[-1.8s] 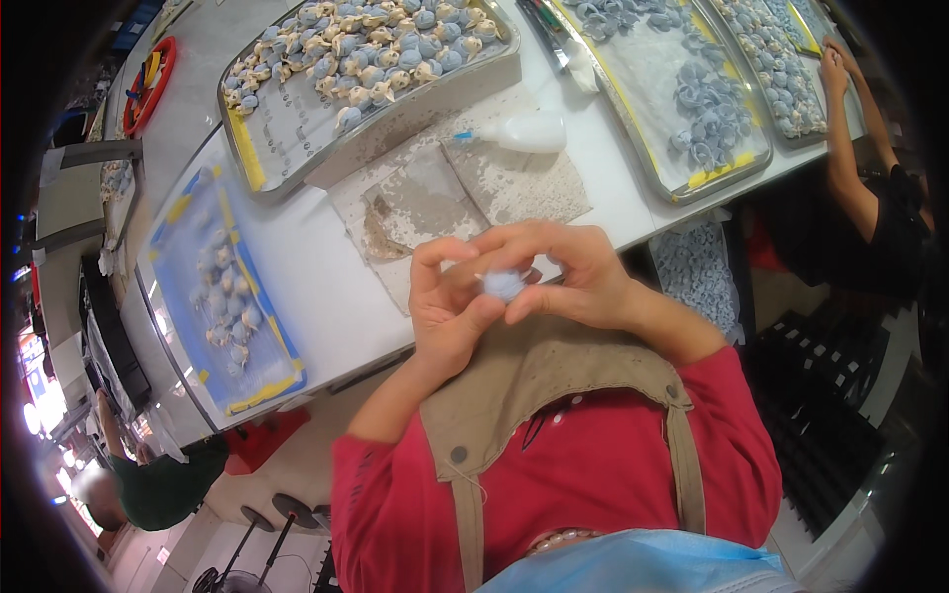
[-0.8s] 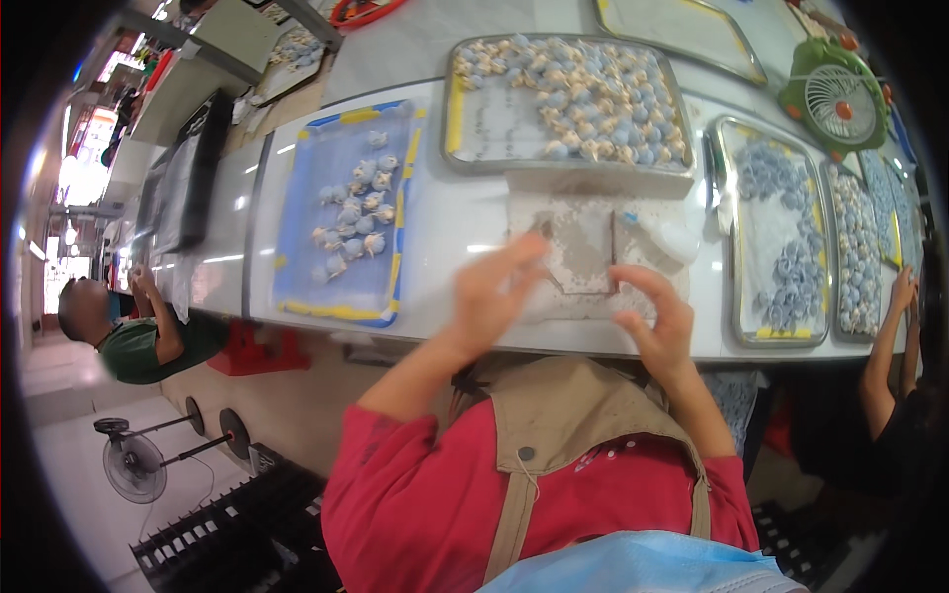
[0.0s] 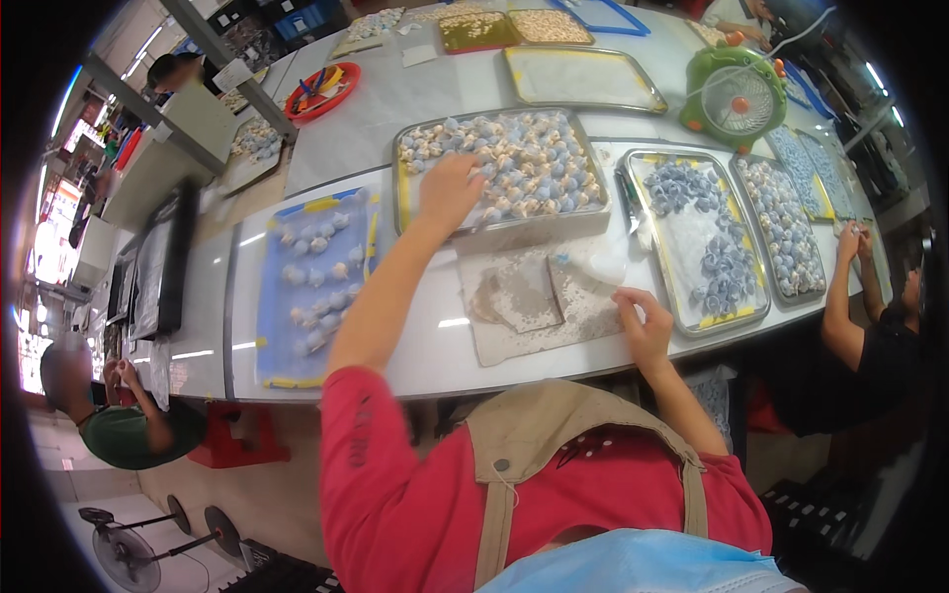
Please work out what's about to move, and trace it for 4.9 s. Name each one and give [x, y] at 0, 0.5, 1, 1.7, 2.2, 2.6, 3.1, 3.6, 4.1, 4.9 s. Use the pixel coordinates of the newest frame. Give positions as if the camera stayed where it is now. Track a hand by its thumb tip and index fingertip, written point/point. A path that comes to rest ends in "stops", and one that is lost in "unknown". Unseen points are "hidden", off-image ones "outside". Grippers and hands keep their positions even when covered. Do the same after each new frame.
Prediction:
white glue bottle with blue tip: [598, 267] [598, 267] [612, 290] [629, 332] [619, 332] [625, 328] [625, 321] [592, 278] stops
small doll head with blue hair: hidden [479, 220] [548, 322] [552, 330] [549, 332] [551, 331] [546, 328] [544, 327] [558, 329] [562, 330]
left hand: [476, 179]/[473, 170] [474, 217]/[472, 206] [546, 328]/[545, 307] [559, 345]/[553, 315] [559, 347]/[554, 319] [553, 339]/[548, 317] [548, 338]/[544, 316] [546, 337]/[543, 311] [558, 339]/[554, 314] [563, 338]/[562, 314]
right hand: [623, 301]/[622, 292] [604, 278]/[616, 255] [602, 300]/[617, 284] [612, 343]/[636, 321] [601, 343]/[626, 322] [607, 339]/[633, 318] [616, 326]/[633, 312] [634, 265]/[636, 262] [703, 243]/[709, 238] [723, 233]/[719, 220]

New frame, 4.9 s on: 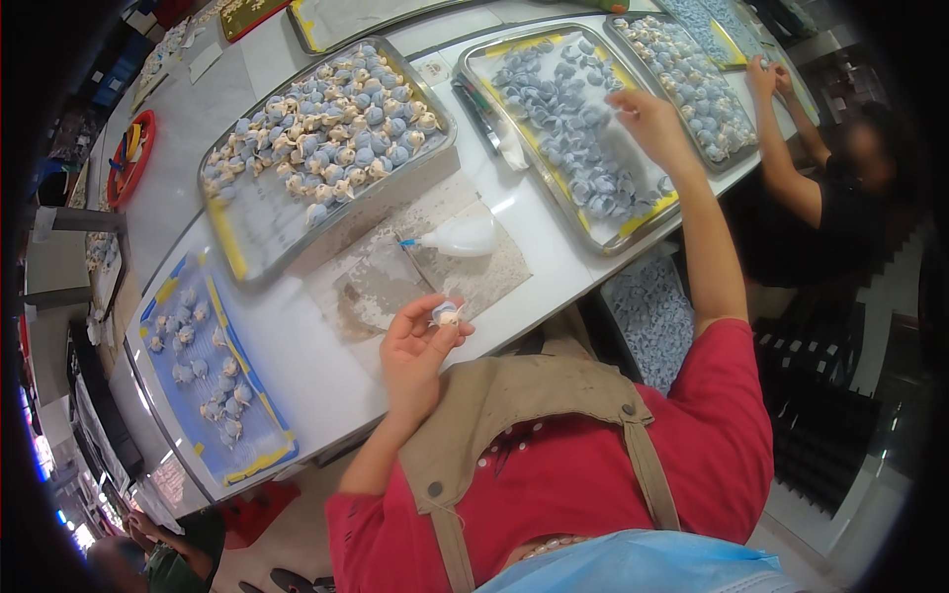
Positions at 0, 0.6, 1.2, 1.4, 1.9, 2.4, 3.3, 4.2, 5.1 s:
small doll head with blue hair: [446, 316] [449, 318] [450, 302] [446, 306] [446, 316] [445, 319] [460, 340] [467, 355] hidden
small blue doll hair piece: hidden hidden [492, 282] [459, 301] [448, 311] [446, 316] [459, 338] [466, 354] hidden
left hand: [451, 327]/[440, 295] [455, 331]/[446, 299] [470, 326]/[448, 282] [462, 324]/[443, 283] [453, 325]/[443, 289] [452, 329]/[445, 299] [460, 360]/[459, 324] [464, 368]/[464, 340] [308, 218]/[323, 203]
right hand: [618, 111]/[608, 95] [619, 137]/[614, 122] [514, 275]/[501, 259] [476, 303]/[463, 282] [472, 320]/[464, 309] [469, 325]/[465, 315] [470, 360]/[442, 314] [465, 368]/[433, 337] [500, 239]/[495, 228]

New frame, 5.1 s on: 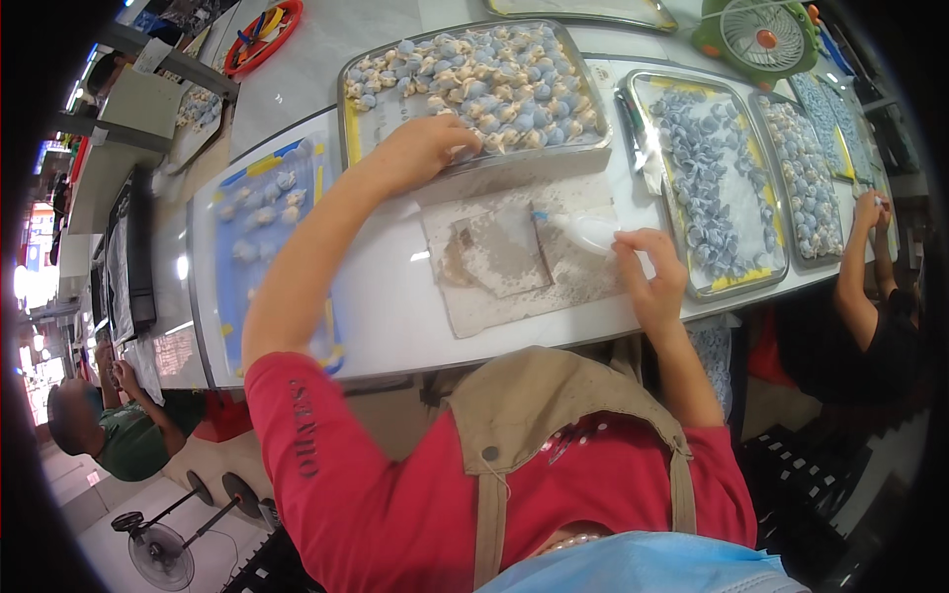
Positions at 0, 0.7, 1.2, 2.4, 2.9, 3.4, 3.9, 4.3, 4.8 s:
white glue bottle with blue tip: [590, 233] [605, 248] [636, 313] [622, 310] [601, 256] [601, 243] stops
small doll head with blue hair: [461, 150] [523, 293] [543, 299] [536, 299] [532, 306] [550, 301] [547, 286] [559, 290] [560, 293]
small blue doll hair piece: hidden hidden hidden hidden hidden hidden [659, 209] [564, 286] [558, 293]
left hand: [447, 155]/[468, 147] [525, 312]/[528, 272] [546, 315]/[543, 278] [540, 312]/[537, 281] [523, 319]/[530, 281] [543, 318]/[547, 281] [547, 301]/[547, 264] [558, 310]/[561, 267] [555, 307]/[562, 281]
right hand: [624, 247]/[624, 235] [602, 263]/[613, 245] [619, 323]/[643, 300] [603, 318]/[629, 296] [605, 258]/[614, 248] [698, 172]/[700, 165] [661, 215]/[670, 203] [574, 310]/[576, 295] [579, 312]/[578, 302]

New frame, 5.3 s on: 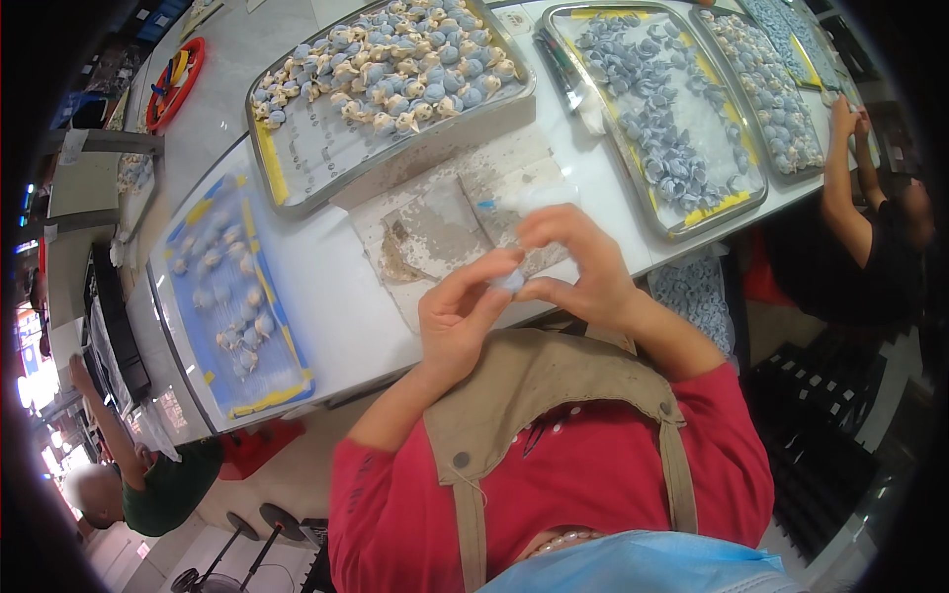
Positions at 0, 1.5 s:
left hand: [505, 291]/[507, 257] [245, 294]/[232, 282]
right hand: [523, 283]/[520, 243] [553, 204]/[552, 177]

